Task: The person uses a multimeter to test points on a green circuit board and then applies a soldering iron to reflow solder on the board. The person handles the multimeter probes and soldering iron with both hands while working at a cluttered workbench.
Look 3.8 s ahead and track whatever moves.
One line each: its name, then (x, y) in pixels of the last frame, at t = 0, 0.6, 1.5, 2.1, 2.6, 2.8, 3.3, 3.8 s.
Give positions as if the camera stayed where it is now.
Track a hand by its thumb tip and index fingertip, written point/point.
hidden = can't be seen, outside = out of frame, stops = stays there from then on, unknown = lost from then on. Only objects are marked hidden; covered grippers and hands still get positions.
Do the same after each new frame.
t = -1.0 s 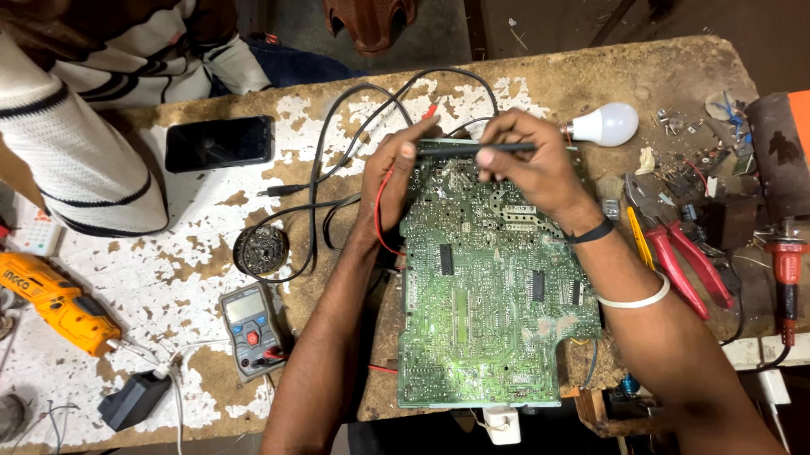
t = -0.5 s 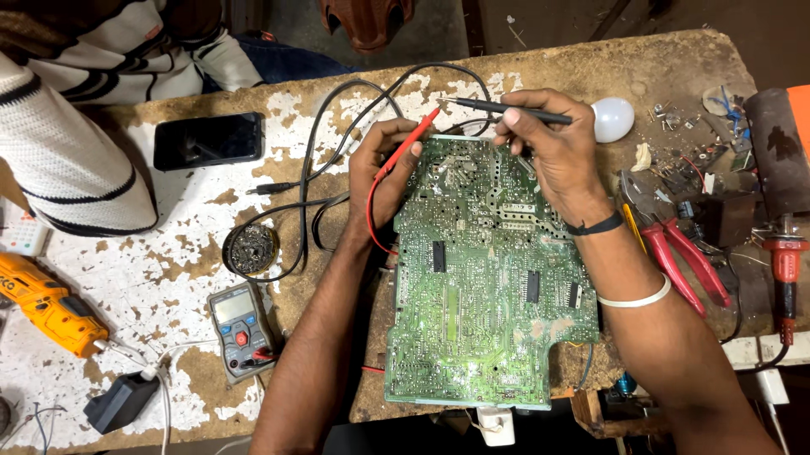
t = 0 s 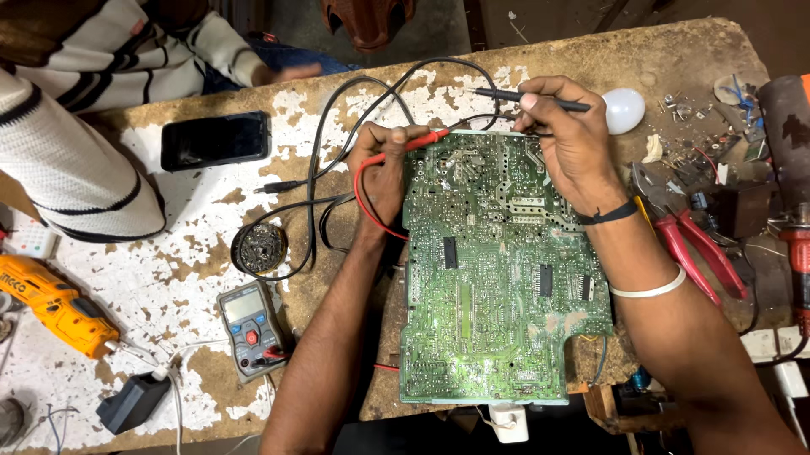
red multimeter probe: (408, 145) (423, 161) (402, 151) (389, 146) stops
black multimeter probe: (532, 99) (479, 128) (502, 113) (529, 106) (522, 116) (531, 95) (554, 108) (529, 101)
left hand: (396, 132)/(400, 144) (360, 130)/(419, 146) (424, 142)/(422, 148) (403, 129)/(403, 151) (399, 128)/(408, 147) stops
right hand: (527, 100)/(525, 88) (467, 170)/(467, 149) (486, 133)/(476, 105) (524, 104)/(521, 99) (525, 105)/(525, 121) (516, 110)/(516, 86) (537, 107)/(552, 105) (528, 92)/(519, 94)

